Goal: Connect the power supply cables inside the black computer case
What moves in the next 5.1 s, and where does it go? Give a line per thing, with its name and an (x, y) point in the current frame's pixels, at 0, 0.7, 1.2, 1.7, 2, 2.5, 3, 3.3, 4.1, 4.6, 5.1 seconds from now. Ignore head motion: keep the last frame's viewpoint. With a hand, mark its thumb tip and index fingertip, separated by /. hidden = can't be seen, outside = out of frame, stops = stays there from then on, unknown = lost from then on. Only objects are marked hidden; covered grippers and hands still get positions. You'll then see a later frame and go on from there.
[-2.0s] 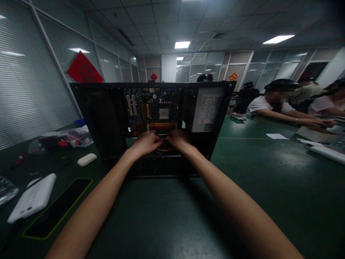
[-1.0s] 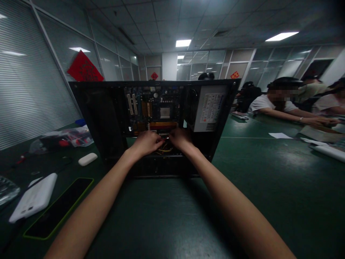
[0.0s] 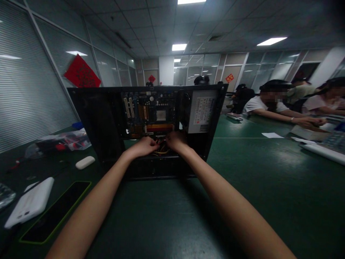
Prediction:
left hand: (160, 146)/(154, 153) (159, 146)/(155, 152) (159, 146)/(155, 151) (159, 146)/(155, 151) (159, 145)/(156, 149) (159, 145)/(156, 149) (160, 143)/(156, 149) (160, 143)/(157, 147) (159, 143)/(157, 148) (160, 143)/(158, 146) (158, 147)/(157, 143)

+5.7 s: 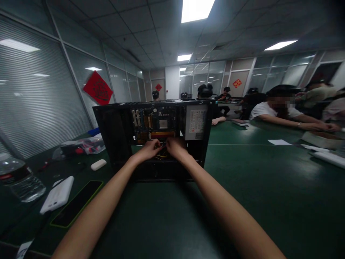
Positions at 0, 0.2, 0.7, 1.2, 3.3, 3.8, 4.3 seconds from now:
black computer case: (157, 140) (157, 140) (152, 142) (149, 139) (250, 138) (249, 140) (243, 141)
multicolored power supply cable bundle: (163, 150) (160, 150) (247, 146) stops
left hand: (161, 148)/(160, 148) (159, 145)/(157, 146) (147, 165)/(139, 163) (138, 167)/(137, 160) (245, 166)/(254, 167) unknown
right hand: (167, 142)/(168, 145) (164, 148)/(167, 148) (167, 163)/(179, 162) (169, 165)/(179, 162) (240, 147)/(245, 150) (259, 146)/(255, 152) (263, 148)/(253, 154)

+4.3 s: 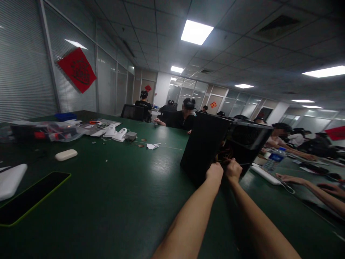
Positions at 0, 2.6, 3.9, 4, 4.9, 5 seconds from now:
black computer case: (222, 150) (222, 148) (206, 150) (203, 150) (167, 148) (159, 147)
right hand: (233, 158)/(225, 162) (231, 162)/(227, 164) (202, 162)/(198, 164) (197, 162)/(193, 164) (161, 158)/(159, 161) (155, 158)/(153, 161)

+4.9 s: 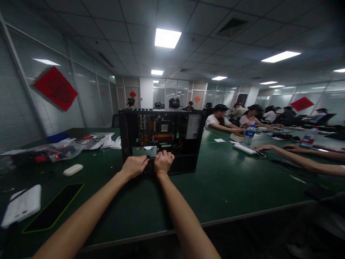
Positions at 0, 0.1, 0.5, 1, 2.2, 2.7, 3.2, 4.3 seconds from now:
black computer case: (162, 142) (156, 142) (144, 143) (145, 142) (153, 134) stops
multicolored power supply cable bundle: (209, 139) (209, 139) (209, 139) (209, 139) (144, 157) (135, 154) (135, 141) (135, 135)
left hand: (148, 160)/(144, 162) (143, 160)/(139, 163) (130, 161)/(127, 166) (130, 161)/(128, 166) (142, 156)/(144, 157) (143, 139)/(142, 143) (138, 135)/(136, 133) (134, 120)/(135, 126)
right hand: (159, 153)/(158, 156) (154, 154)/(153, 157) (139, 160)/(142, 160) (146, 168)/(144, 159) (143, 154)/(146, 157) (147, 146)/(148, 150) (148, 133)/(146, 129) (150, 134)/(146, 131)

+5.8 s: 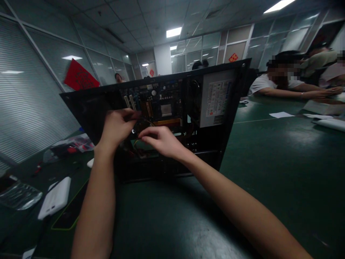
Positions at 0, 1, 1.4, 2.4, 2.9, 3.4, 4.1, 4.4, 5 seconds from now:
multicolored power supply cable bundle: (138, 137) (151, 145) (152, 146) (172, 151) (170, 148) (164, 135) (159, 134) (160, 136) (158, 133)
left hand: (139, 116)/(140, 118) (145, 142)/(144, 141) (151, 152)/(152, 149) (167, 153)/(167, 157) (167, 154)/(166, 159) (169, 154)/(160, 162) (160, 154)/(163, 154) (150, 151)/(162, 151) (147, 146)/(157, 139)
right hand: (143, 139)/(137, 141) (142, 165)/(153, 160) (151, 161)/(157, 159) unknown

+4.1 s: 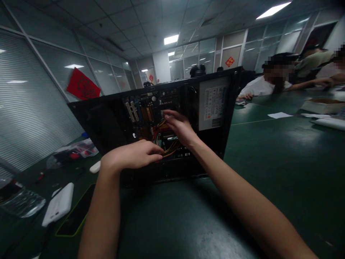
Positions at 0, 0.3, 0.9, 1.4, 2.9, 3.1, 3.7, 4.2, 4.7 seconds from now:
multicolored power supply cable bundle: (161, 138) (162, 140) (159, 137) (155, 136) (188, 135) (190, 134) (190, 139) stops
left hand: (162, 158)/(165, 158) (153, 154)/(163, 154) (149, 150)/(158, 143) (148, 116)/(135, 130) (148, 139)/(150, 138) (149, 143)/(150, 137) (151, 149)/(156, 138) (157, 144)/(163, 135) (161, 144)/(167, 128)
right hand: (164, 117)/(161, 113) (163, 121)/(158, 117) (170, 110)/(164, 101) (163, 121)/(160, 121) (266, 47)/(231, 88) (251, 45)/(230, 84) (224, 62)/(216, 92) (203, 72)/(204, 101) (198, 76)/(201, 101)

